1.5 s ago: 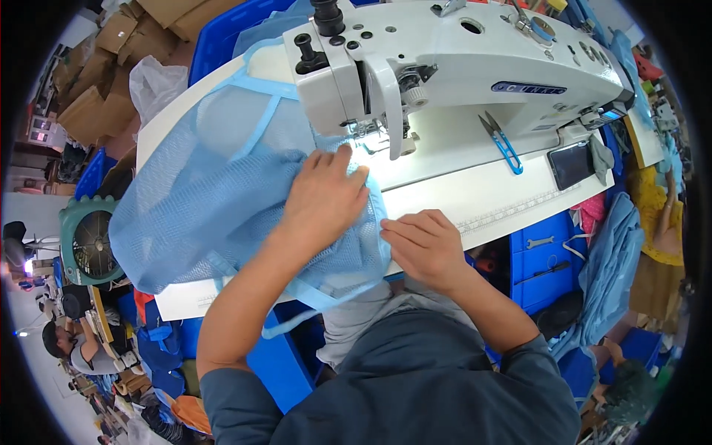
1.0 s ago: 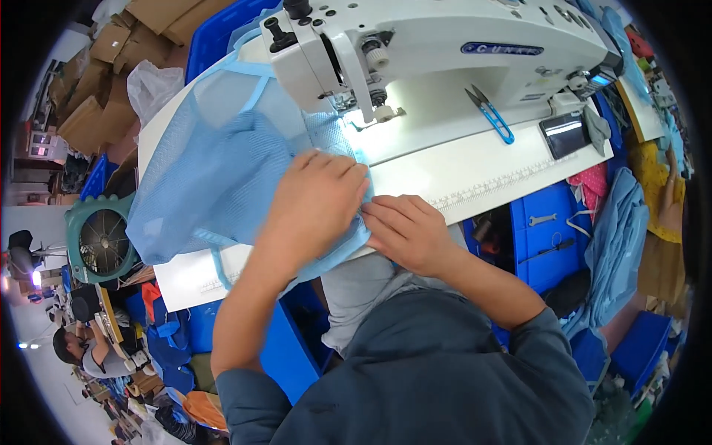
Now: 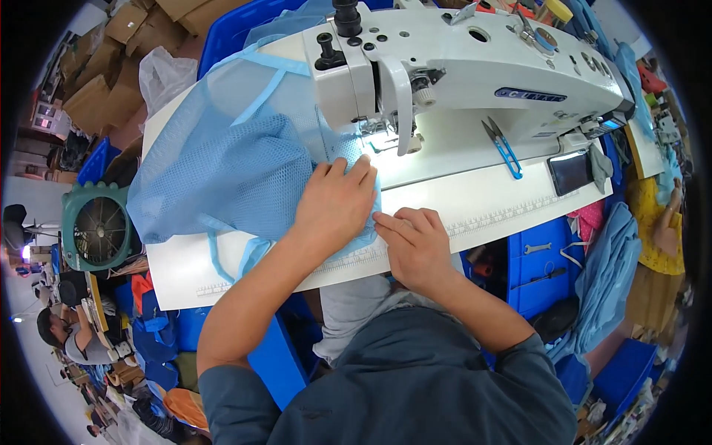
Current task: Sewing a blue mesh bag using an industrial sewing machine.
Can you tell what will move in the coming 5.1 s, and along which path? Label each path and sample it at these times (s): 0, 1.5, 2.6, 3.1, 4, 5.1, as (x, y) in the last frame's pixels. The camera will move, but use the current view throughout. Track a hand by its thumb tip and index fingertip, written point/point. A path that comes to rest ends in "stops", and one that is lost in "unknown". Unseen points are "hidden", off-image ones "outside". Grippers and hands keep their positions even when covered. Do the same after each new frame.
light blue mesh bag: (250, 161) (261, 137) (240, 138) (245, 189) (237, 186) (272, 175)
left hand: (367, 194)/(370, 169) (297, 48)/(292, 47) (281, 55)/(292, 47) (220, 195)/(236, 172) (209, 187)/(224, 168) (267, 212)/(266, 174)
right hand: (390, 241)/(382, 226) (364, 216)/(362, 210) (320, 204)/(305, 175) (291, 218)/(291, 182) (292, 158)/(292, 162) (343, 282)/(334, 245)

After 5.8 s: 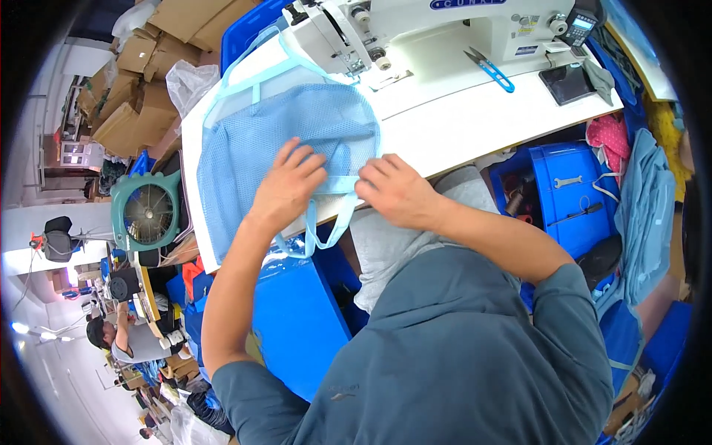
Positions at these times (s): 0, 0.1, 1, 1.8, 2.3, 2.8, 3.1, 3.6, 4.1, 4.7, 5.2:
light blue mesh bag: (284, 139) (281, 135) (264, 142) (288, 145) (281, 135) (278, 132) (274, 129) (277, 128) (270, 139) (282, 143) (276, 132)
left hand: (315, 186)/(323, 172) (318, 189)/(323, 174) (368, 140)/(365, 135) (387, 145)/(381, 118) (382, 133)/(376, 110) (376, 122)/(369, 106) (375, 117)/(367, 109) (338, 153)/(336, 144) (357, 146)/(358, 135) (379, 152)/(379, 129) (386, 135)/(382, 115)
right hand: (368, 196)/(362, 185) (369, 186)/(363, 176) (392, 179)/(378, 161) (407, 192)/(397, 178) (401, 182)/(390, 165) (396, 169)/(386, 151) (396, 159)/(385, 141) (388, 189)/(389, 172) (410, 160)/(403, 149) (412, 230)/(407, 213) (416, 210)/(412, 195)

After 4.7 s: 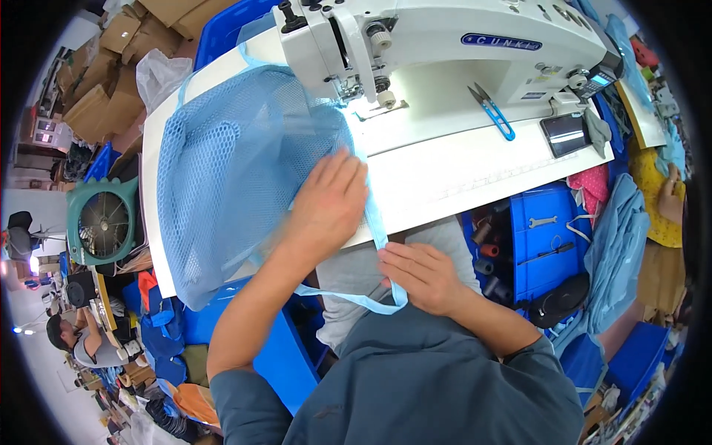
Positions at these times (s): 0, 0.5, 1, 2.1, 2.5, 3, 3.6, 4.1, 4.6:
light blue mesh bag: (250, 172) (245, 157) (240, 138) (232, 139) (230, 133) (241, 165) (230, 143) (233, 125) (221, 115)
left hand: (359, 194)/(363, 168) (368, 173)/(367, 150) (367, 157)/(369, 138) (375, 169)/(372, 142) (365, 159)/(363, 137) (375, 249)/(364, 246) (375, 191)/(373, 165) (363, 168)/(365, 148) (311, 187)/(309, 179)
right hand: (387, 281)/(384, 265) (394, 261)/(391, 246) (397, 229)/(392, 216) (404, 241)/(394, 227) (397, 239)/(388, 224) (387, 246)/(380, 233) (386, 233)/(382, 220) (381, 187)/(379, 178) (372, 158)/(370, 153)

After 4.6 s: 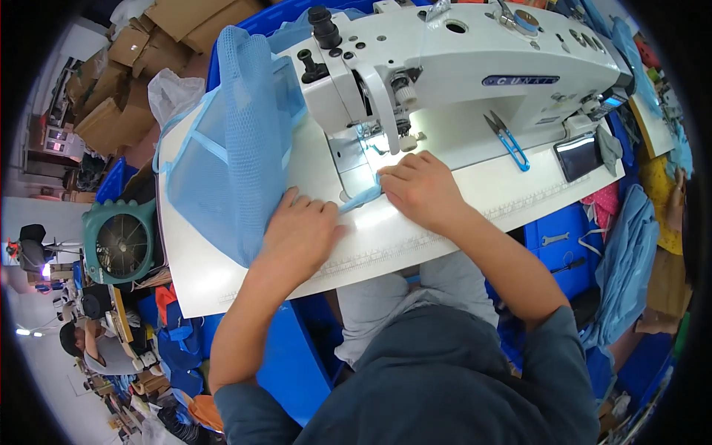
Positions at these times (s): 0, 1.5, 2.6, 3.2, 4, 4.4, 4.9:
light blue mesh bag: (239, 150) (251, 163) (231, 199) (207, 228) (227, 207) (227, 193) (229, 185)
left hand: (332, 220)/(329, 212) (350, 254)/(355, 216) (305, 195)/(297, 186) (318, 220)/(312, 196) (383, 221)/(381, 196) (384, 201)/(381, 171) (382, 199)/(378, 185)
right hand: (390, 190)/(388, 185) (389, 205)/(387, 196) (398, 279)/(390, 267) (397, 249)/(389, 232) (399, 286)/(390, 272) (398, 268)/(392, 257) (398, 244)/(393, 232)

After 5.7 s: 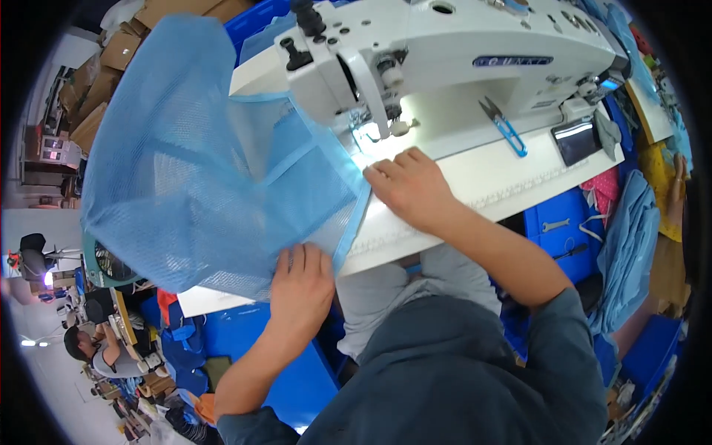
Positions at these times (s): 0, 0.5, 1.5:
light blue mesh bag: (222, 172) (276, 172) (261, 175)
left hand: (321, 274)/(316, 257) (377, 216)/(371, 201) (378, 179)/(369, 160)
right hand: (384, 187)/(377, 176) (388, 249)/(378, 227) (397, 214)/(384, 196)

